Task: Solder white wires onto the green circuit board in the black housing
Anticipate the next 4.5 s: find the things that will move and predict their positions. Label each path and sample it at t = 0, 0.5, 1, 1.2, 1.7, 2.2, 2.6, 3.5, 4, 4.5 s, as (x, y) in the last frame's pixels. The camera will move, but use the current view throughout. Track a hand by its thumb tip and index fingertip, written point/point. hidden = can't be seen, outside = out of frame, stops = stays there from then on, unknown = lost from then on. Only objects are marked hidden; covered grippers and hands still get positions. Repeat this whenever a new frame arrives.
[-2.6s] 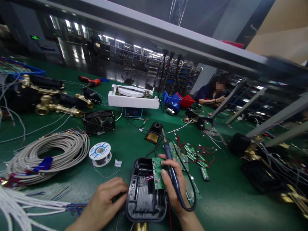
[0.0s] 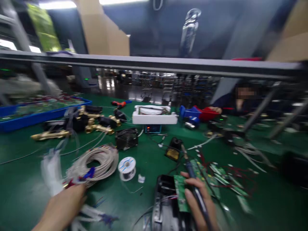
blue soldering iron: (195, 185) (195, 185) (195, 185) (195, 188) (195, 187) (194, 186) (200, 189) (188, 183) (180, 176) (179, 176)
green circuit board with display: (183, 193) (183, 194) (183, 194) (183, 194) (183, 193) (183, 193) (185, 193) (175, 183) (170, 174) (170, 174)
white wire: hidden hidden hidden (103, 189) (97, 190) (102, 194) (104, 201) (98, 192) (107, 186) (110, 183)

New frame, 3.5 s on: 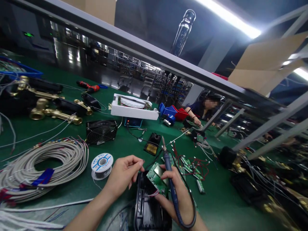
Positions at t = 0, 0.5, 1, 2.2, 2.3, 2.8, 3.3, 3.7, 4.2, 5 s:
blue soldering iron: (170, 176) (162, 171) (162, 171) (170, 171) (170, 171) (194, 183) (192, 190) (188, 190) (187, 190) (189, 183)
green circuit board with display: (158, 178) (154, 170) (154, 170) (156, 175) stops
white wire: (60, 204) (77, 194) (81, 190) (74, 191) stops
left hand: (145, 159)/(143, 168) (150, 171)/(148, 175) (150, 172)/(150, 177) (143, 172)/(140, 176) (142, 172)/(140, 175) stops
right hand: (157, 192)/(161, 180) (154, 173)/(152, 171) (156, 174)/(152, 175) (159, 186)/(162, 177) (160, 186)/(162, 176) (200, 185)/(193, 175) (198, 186)/(187, 184) (194, 187)/(184, 184) (193, 186)/(183, 184) (196, 187)/(190, 178)

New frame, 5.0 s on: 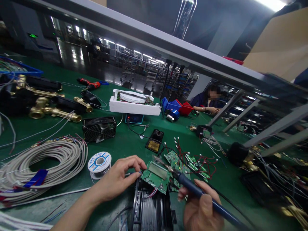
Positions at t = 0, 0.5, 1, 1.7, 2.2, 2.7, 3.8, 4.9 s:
blue soldering iron: (193, 187) (152, 170) (152, 172) (152, 166) (171, 174) (170, 176) (195, 193) (191, 191)
green circuit board with display: (156, 177) (144, 174) hidden hidden (153, 176) stops
white wire: (63, 194) (60, 198) (62, 198) (55, 201) (49, 203) (56, 199) (61, 196) (60, 197)
right hand: (203, 193)/(195, 182) (143, 173)/(144, 172) (146, 171)/(143, 170) (143, 176)/(144, 173) (159, 180)/(160, 173) (160, 181)/(159, 176) (202, 189)/(194, 187) (196, 185)/(189, 185)

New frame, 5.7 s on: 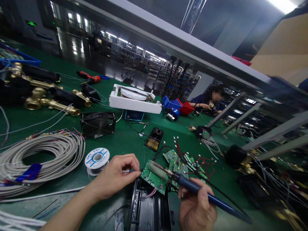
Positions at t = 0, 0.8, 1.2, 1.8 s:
blue soldering iron: (193, 187) (181, 177) (178, 174) (166, 171)
green circuit board with display: (155, 176) (156, 177) (157, 183) (156, 184)
white wire: (55, 192) (60, 194) (64, 192) (57, 194)
left hand: (138, 171)/(136, 175) (140, 168)/(136, 174) (143, 165)/(140, 171) (143, 165)/(141, 169)
right hand: (200, 184)/(192, 179) (169, 179)/(171, 172) (169, 188)/(168, 180) (156, 206)/(157, 173)

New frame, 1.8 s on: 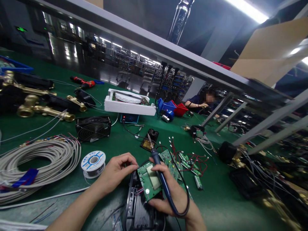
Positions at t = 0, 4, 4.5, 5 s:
blue soldering iron: (159, 168) hidden hidden (168, 178)
green circuit board with display: (150, 180) hidden hidden (157, 184)
white wire: (55, 196) hidden hidden (126, 170)

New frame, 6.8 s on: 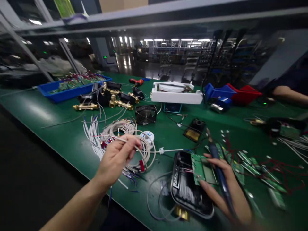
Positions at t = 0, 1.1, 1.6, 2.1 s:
small coil of grey cable: (136, 154) (136, 161) (138, 162) (140, 162)
left hand: (136, 138)/(140, 146) (165, 199)/(175, 202) (180, 182)/(174, 185) (178, 162)/(179, 163)

